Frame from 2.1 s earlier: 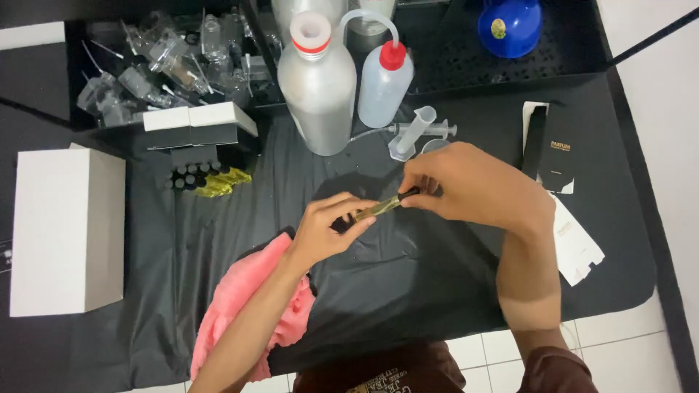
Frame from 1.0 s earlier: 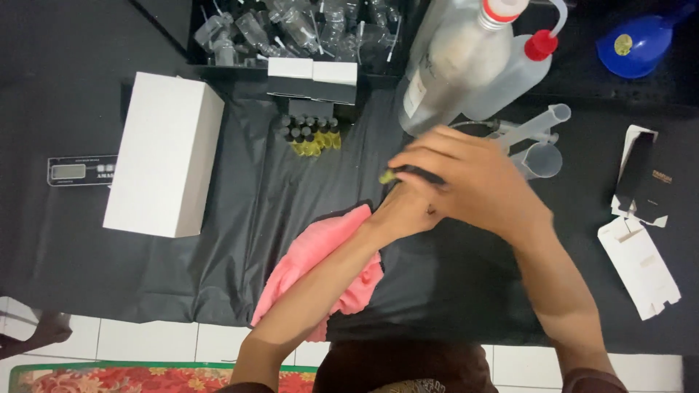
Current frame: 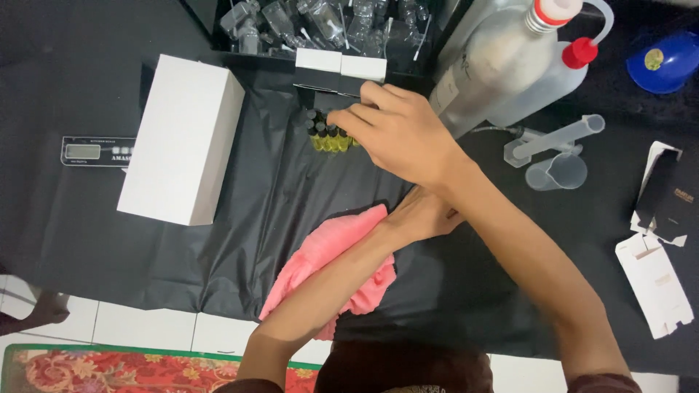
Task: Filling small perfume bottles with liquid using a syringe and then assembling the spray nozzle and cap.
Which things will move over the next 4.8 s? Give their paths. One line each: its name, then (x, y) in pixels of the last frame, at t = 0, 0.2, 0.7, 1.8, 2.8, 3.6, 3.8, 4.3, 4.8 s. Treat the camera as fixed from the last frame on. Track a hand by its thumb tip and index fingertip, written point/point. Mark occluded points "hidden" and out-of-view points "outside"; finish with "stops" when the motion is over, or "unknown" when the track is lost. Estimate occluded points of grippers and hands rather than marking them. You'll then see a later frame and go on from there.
left hand: (465, 205)/(448, 212) (470, 203)/(446, 214) (470, 203)/(440, 215) (466, 199)/(453, 202) (468, 206)/(469, 201) (449, 212)/(436, 209) (450, 211)/(435, 215) (447, 210)/(442, 215) (445, 209)/(434, 202)
right hand: (369, 112)/(339, 118) (352, 124)/(345, 128) (356, 138)/(343, 99) (309, 138)/(306, 79) (315, 131)/(311, 92) (347, 60)/(341, 56) (345, 60)/(356, 64) (360, 59)/(348, 87) (351, 85)/(342, 101)

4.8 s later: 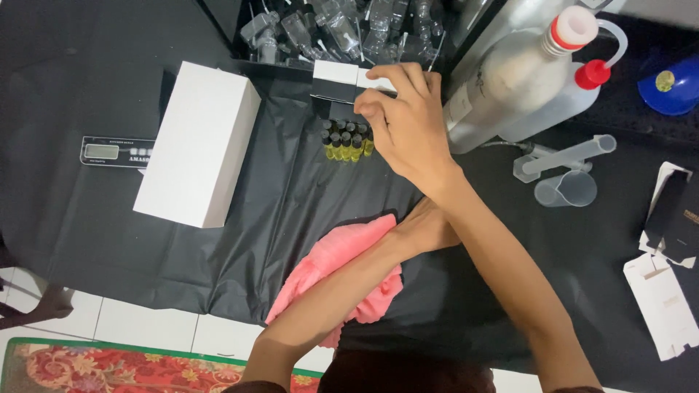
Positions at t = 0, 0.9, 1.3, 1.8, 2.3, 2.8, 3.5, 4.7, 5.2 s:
left hand: (456, 221)/(446, 215) (457, 221)/(445, 224) (459, 224)/(442, 225) (466, 222)/(446, 228) (458, 219)/(446, 222) (462, 218)/(460, 225) (464, 212)/(458, 219) (496, 223)/(501, 221) (492, 223)/(497, 219)
right hand: (370, 98)/(361, 113) (375, 129)/(345, 120) (391, 132)/(355, 123) (412, 139)/(379, 129) (391, 133)/(363, 141) (377, 138)/(351, 141) (347, 143)/(333, 139) (584, 88)/(589, 61) (585, 79)/(602, 48)

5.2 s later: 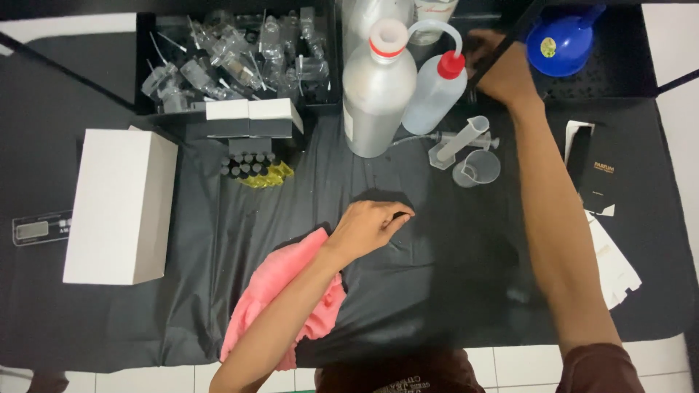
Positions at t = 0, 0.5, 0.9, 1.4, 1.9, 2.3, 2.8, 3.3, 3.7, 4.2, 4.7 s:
empty clear glass vial: hidden (553, 201) (390, 218) (386, 226) (387, 225) (388, 225) (384, 225) (380, 226) hidden hidden hidden
black spray nozzle with dip tube: hidden (608, 164) (399, 203) hidden hidden hidden hidden hidden hidden hidden hidden
small black vial cap: hidden (622, 156) (402, 197) hidden hidden hidden hidden hidden hidden hidden hidden
left hand: (407, 219)/(412, 214) (408, 216)/(412, 213) (403, 224)/(396, 233) (403, 226)/(403, 221) (403, 224)/(388, 231) (403, 225)/(390, 232) (395, 225)/(376, 231) (393, 221)/(368, 234) (392, 218)/(370, 236) (389, 218)/(371, 236) (392, 220)/(389, 231)
right hand: (464, 65)/(468, 35) (592, 169)/(634, 143) (405, 212)/(408, 190) (301, 152)/(223, 141) (267, 131)/(229, 114) (258, 135)/(229, 116) (256, 149)/(246, 146) (265, 153)/(255, 156) (275, 148)/(254, 158) (264, 149)/(245, 162) (274, 149)/(234, 161)

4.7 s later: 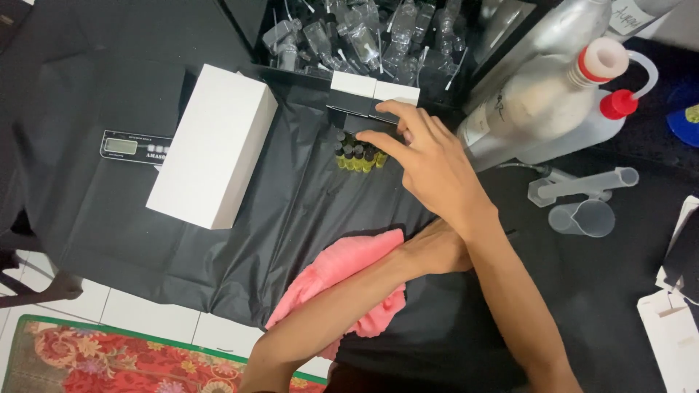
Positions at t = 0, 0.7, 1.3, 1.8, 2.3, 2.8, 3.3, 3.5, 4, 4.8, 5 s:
empty clear glass vial: hidden hidden hidden hidden hidden (488, 223) (493, 225) (512, 244) (523, 242) (519, 230) (517, 230)
black spray nozzle with dip tube: hidden hidden hidden hidden hidden (498, 209) (502, 214) (509, 221) (526, 241) (526, 226) (528, 224)
small black vial cap: hidden hidden hidden hidden hidden (505, 201) (510, 208) (514, 210) (523, 214) (540, 221) (539, 219)
left hand: (478, 243)/(469, 253) (479, 240)/(467, 251) (480, 246)/(460, 245) (479, 250)/(461, 252) (482, 214)/(465, 228) (496, 213)/(504, 229) (506, 225)/(490, 236) (520, 250)/(503, 248) (515, 243)/(500, 254) (513, 234)/(526, 219) (515, 234)/(519, 224)
right hand: (411, 139)/(367, 140) (420, 158)/(342, 136) (426, 155)/(354, 144) (423, 144)/(370, 147) (462, 139)/(405, 143) (599, 231)/(576, 230) (526, 217)/(532, 193) (512, 228)/(515, 223) (534, 238)/(540, 235) (531, 226)/(542, 207) (533, 223)/(540, 209)

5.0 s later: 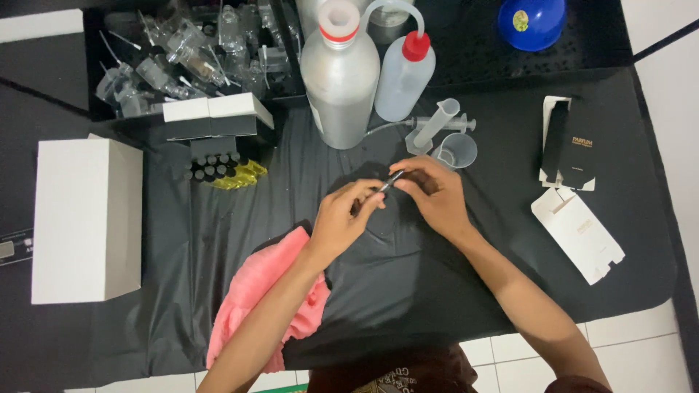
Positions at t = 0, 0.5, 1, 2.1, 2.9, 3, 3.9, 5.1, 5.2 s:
empty clear glass vial: (378, 192) (373, 205) hidden (378, 222) stops
black spray nozzle with dip tube: (390, 182) (448, 173) (379, 199) (400, 219) (396, 210) (397, 210) (371, 192) stops
small black vial cap: (398, 175) (463, 166) (394, 192) (408, 215) (402, 206) (402, 207) (398, 174) (406, 176) (406, 176)
left hand: (381, 196)/(384, 186) (377, 197)/(370, 167) (388, 204)/(386, 197) (396, 221)/(385, 244) (391, 215)/(384, 234) (390, 218)/(382, 235) (366, 192)/(391, 191) (378, 197)/(384, 178) (378, 196)/(385, 178)
right hand: (395, 179)/(395, 165) (465, 166)/(462, 147) (386, 196)/(385, 184) (392, 209)/(393, 214) (393, 213)/(384, 209) (394, 211)/(385, 210) (398, 178)/(390, 169) (492, 114)/(490, 93) (466, 130)/(469, 104)

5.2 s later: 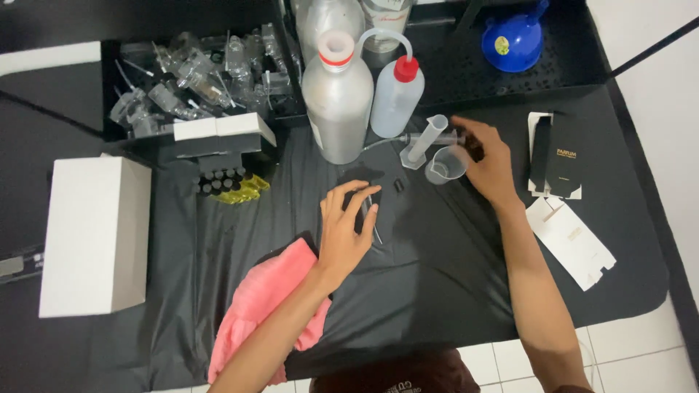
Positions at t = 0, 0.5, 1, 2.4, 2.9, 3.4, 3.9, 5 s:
black spray nozzle with dip tube: (369, 200) (384, 216) stops
plastic syringe with thin tube: (434, 139) (481, 133) (516, 96) (406, 37) (397, 46) (401, 50) (402, 54) (513, 146)
white bottle stopper with red ring: (335, 47) (335, 47) (340, 43) (364, 211) stops
left hand: (374, 207)/(380, 190) (360, 105)/(339, 57) (352, 55)/(356, 31) (390, 78)/(354, 13) (379, 68)/(375, 36) (381, 67)/(381, 37) (379, 68)/(381, 39) (378, 184)/(390, 177)
right hand: (454, 144)/(456, 121) (499, 143)/(495, 146) (551, 102)/(543, 124) (431, 43)/(452, 29) (461, 28)/(454, 15) (487, 12)/(475, 10) (498, 27)/(493, 19) (519, 149)/(546, 156)

